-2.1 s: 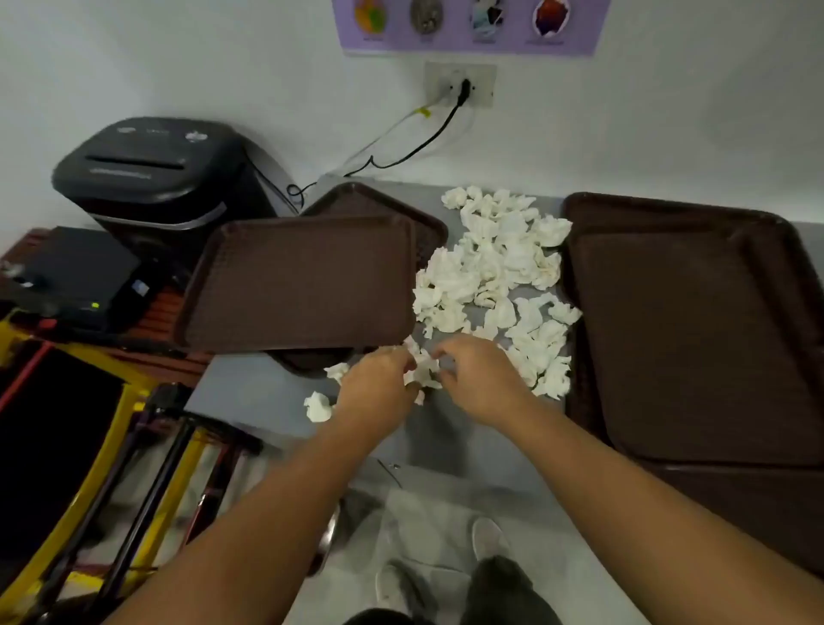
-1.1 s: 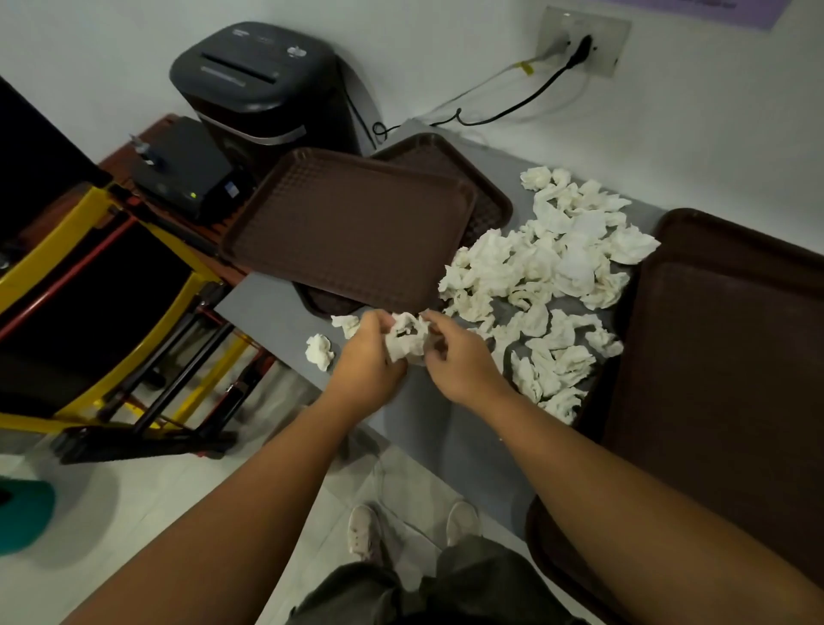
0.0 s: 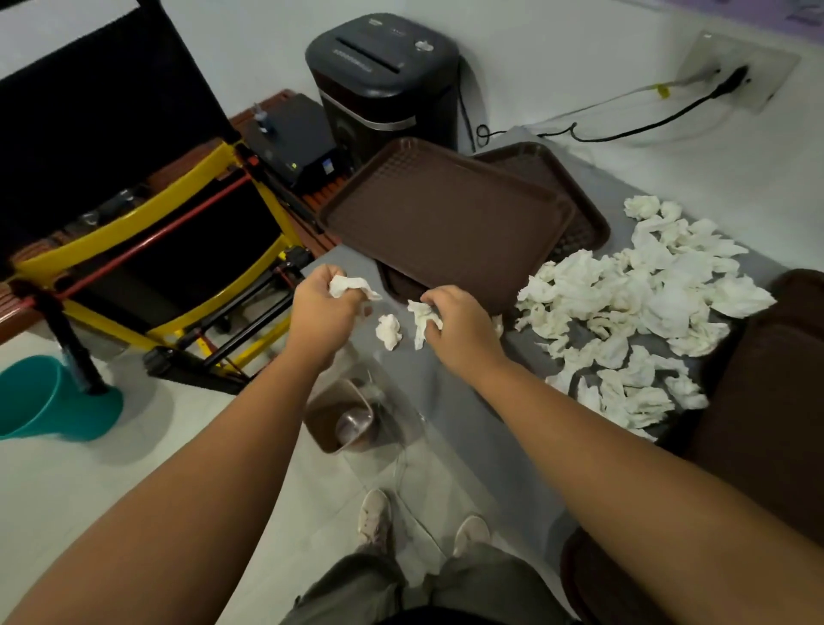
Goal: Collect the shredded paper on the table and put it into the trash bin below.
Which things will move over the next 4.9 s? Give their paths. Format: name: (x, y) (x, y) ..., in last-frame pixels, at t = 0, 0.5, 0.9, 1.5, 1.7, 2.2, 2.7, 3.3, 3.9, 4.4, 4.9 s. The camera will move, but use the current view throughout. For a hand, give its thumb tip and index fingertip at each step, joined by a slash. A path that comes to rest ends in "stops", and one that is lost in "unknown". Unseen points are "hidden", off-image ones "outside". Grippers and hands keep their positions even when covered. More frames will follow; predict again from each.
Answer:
crumpled white paper strip: (352, 286) (307, 326) (269, 361) (289, 410) (311, 406) (322, 415) (321, 408) (321, 408) hidden hidden hidden
small white paper ball: (389, 331) (353, 335) (322, 338) (322, 402) (337, 410) (343, 414) (338, 416) (321, 412) hidden hidden hidden
left hand: (354, 299)/(350, 292) (310, 340)/(326, 320) (262, 334)/(267, 341) (288, 394)/(295, 395) (315, 408)/(318, 404) (324, 417)/(314, 410) (315, 424)/(315, 415) (307, 421)/(310, 410) (308, 338)/(303, 318) (427, 338)/(424, 305) (437, 337)/(427, 299)
right hand: (434, 322)/(425, 300) (392, 339)/(384, 333) (317, 339)/(310, 329) (314, 404)/(314, 400) (330, 413)/(332, 407) (338, 419)/(338, 411) (340, 419)/(335, 412) (318, 420)/(323, 404) (329, 349)/(329, 324) (473, 351)/(480, 327) (484, 346)/(494, 322)

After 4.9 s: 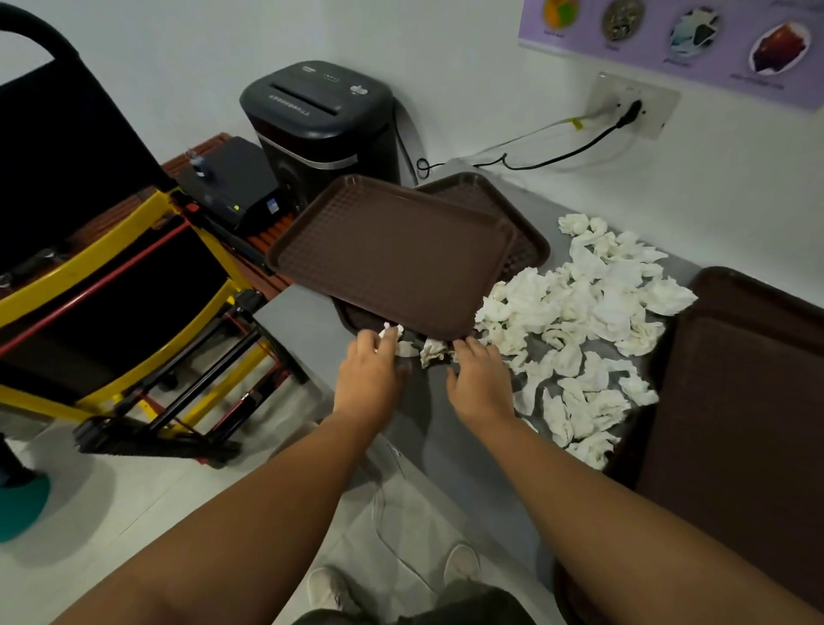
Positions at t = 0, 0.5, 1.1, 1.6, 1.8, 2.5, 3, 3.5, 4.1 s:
twisted white paper scrap: (393, 336) (396, 348) (400, 360) (343, 371) (280, 398) (293, 444) (297, 461) (289, 470) hidden
small white paper scrap: (457, 351) (456, 352) (468, 363) (421, 360) (361, 383) (332, 431) (321, 450) (304, 454) (307, 466)
left hand: (405, 368)/(391, 331) (409, 376)/(396, 368) (400, 377)/(401, 356) (360, 353)/(356, 372) (293, 384)/(297, 379) (279, 459)/(277, 461) (299, 468)/(287, 453) (282, 476)/(282, 465) (282, 485)/(283, 476)
right hand: (452, 371)/(459, 346) (452, 368)/(464, 365) (471, 375)/(474, 348) (422, 362)/(410, 364) (337, 373)/(355, 399) (293, 428)/(289, 441) (310, 449)/(307, 451) (295, 461)/(295, 452) (304, 466)/(305, 447)

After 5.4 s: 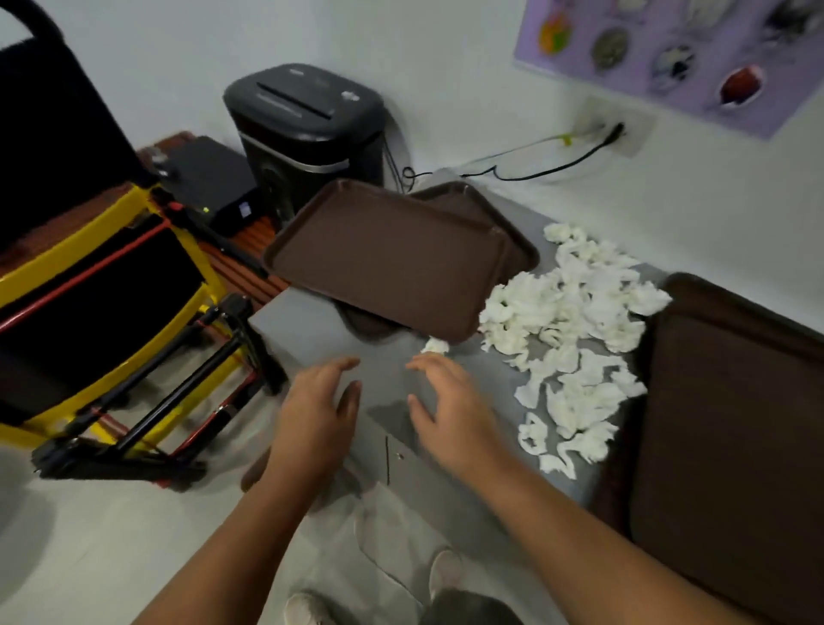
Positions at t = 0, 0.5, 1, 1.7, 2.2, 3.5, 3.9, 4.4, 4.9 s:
white paper scrap: hidden (555, 431) (562, 417) (505, 353) (472, 385) hidden hidden (284, 471) (279, 486)
curled white paper scrap: (533, 433) (533, 433) (533, 433) (533, 433) (533, 434) hidden (304, 463) (328, 459) (312, 457)
left hand: (355, 383)/(354, 355) (561, 431)/(562, 405) (570, 418)/(566, 405) (499, 350)/(507, 352) (497, 374)/(483, 394) (242, 439)/(267, 461) (258, 476)/(265, 497) (286, 463)/(287, 467) (255, 495)/(241, 494)
right hand: (413, 394)/(410, 365) (595, 449)/(597, 416) (598, 443)/(604, 407) (558, 403)/(551, 373) (534, 435)/(523, 420) (286, 438)/(298, 463) (293, 460)/(299, 476) (321, 459)/(328, 459) (307, 460)/(312, 457)

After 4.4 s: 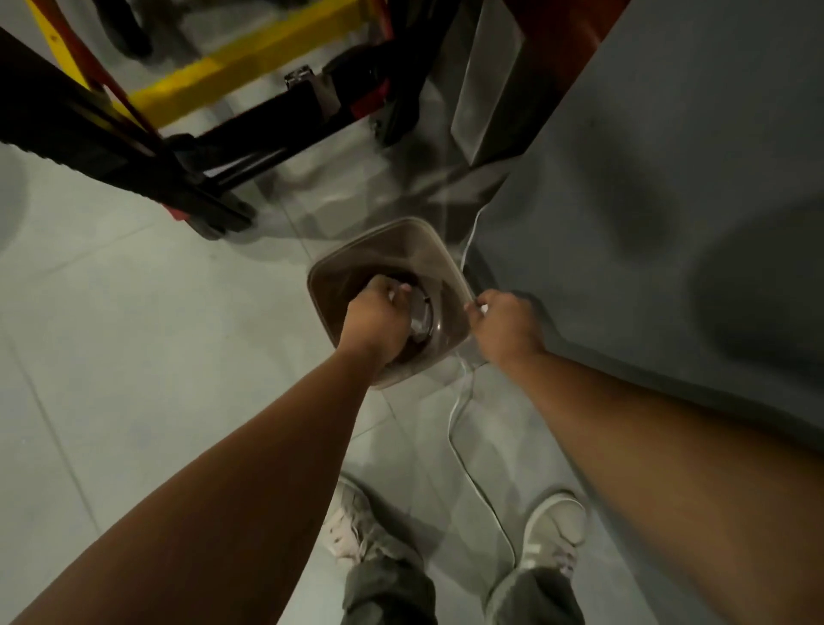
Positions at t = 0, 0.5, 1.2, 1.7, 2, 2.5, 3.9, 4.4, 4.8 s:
white paper scrap: (393, 295) (377, 320) hidden hidden hidden hidden hidden hidden hidden
curled white paper scrap: (483, 309) (466, 296) (390, 332) hidden hidden hidden hidden hidden hidden
left hand: (406, 283)/(400, 289) (328, 318)/(300, 301) (315, 350)/(316, 350) unknown
right hand: (469, 302)/(477, 307) (453, 296)/(462, 294) (377, 345)/(386, 308) unknown

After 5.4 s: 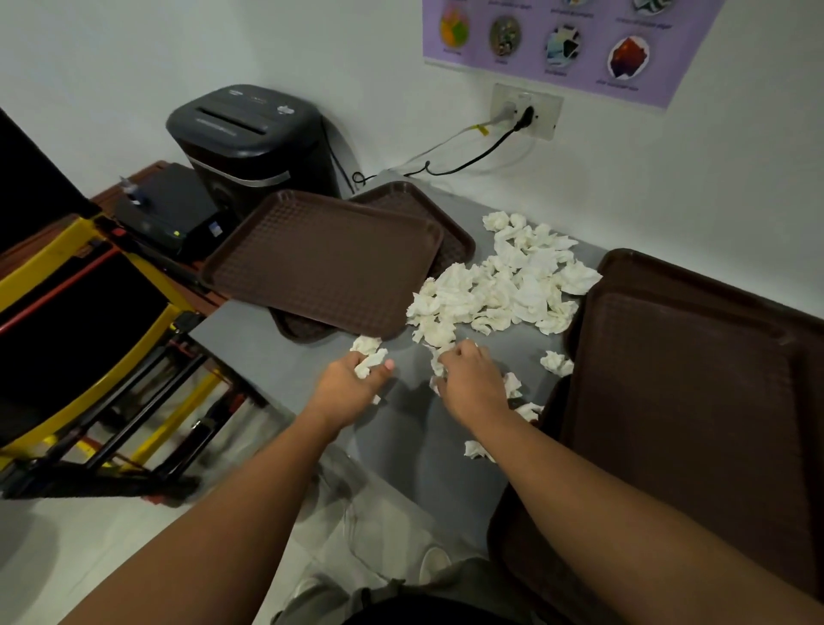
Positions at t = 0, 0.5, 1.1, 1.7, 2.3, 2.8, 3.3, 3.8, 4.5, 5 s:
long crumpled white paper piece: (371, 365) (366, 349) (296, 367) (182, 472) hidden hidden (256, 488) hidden hidden hidden
torn white paper piece: (440, 365) (439, 341) (350, 356) (222, 416) (220, 432) (245, 450) (262, 462) (248, 494) hidden hidden
left hand: (391, 357)/(378, 368) (382, 326)/(379, 368) (299, 347)/(301, 339) (155, 419)/(181, 437) (184, 464)/(206, 478) (252, 490)/(251, 489) (253, 493)/(248, 485) (226, 515)/(216, 507) (172, 461)/(170, 451) (243, 371)/(226, 348)
right hand: (436, 372)/(441, 360) (451, 338)/(437, 330) (363, 323)/(360, 321) (211, 418)/(203, 410) (200, 431)/(211, 449) (253, 446)/(262, 460) (260, 465)/(263, 473) (245, 499)/(248, 477) (185, 452)/(190, 425) (274, 371)/(276, 335)

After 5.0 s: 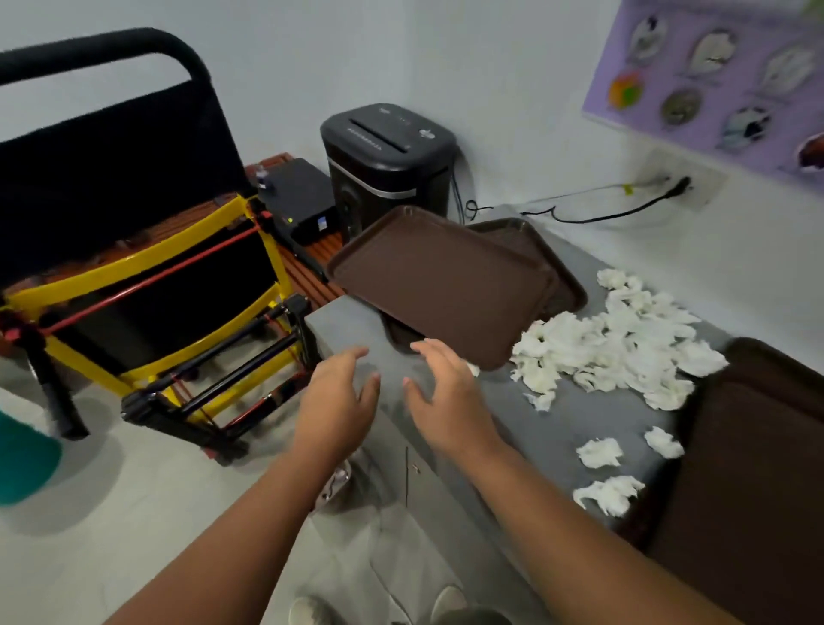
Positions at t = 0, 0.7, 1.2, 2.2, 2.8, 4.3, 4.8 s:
crumpled white paper wad: (471, 369) (471, 369) (471, 369) (475, 374) (486, 393) (308, 429) (322, 448)
flat white paper scrap: (599, 452) (612, 458) (584, 448) hidden (447, 340) hidden (303, 464)
left hand: (377, 370)/(364, 344) (598, 479)/(617, 436) (574, 446)/(589, 440) (409, 314)/(386, 341) (468, 341)/(457, 350) (293, 458)/(295, 466) (303, 462)/(304, 462)
right hand: (409, 379)/(414, 346) (646, 487)/(659, 451) (629, 494)/(646, 461) (466, 372)/(476, 381) (487, 391)/(480, 389) (292, 421)/(298, 435) (307, 441)/(318, 453)

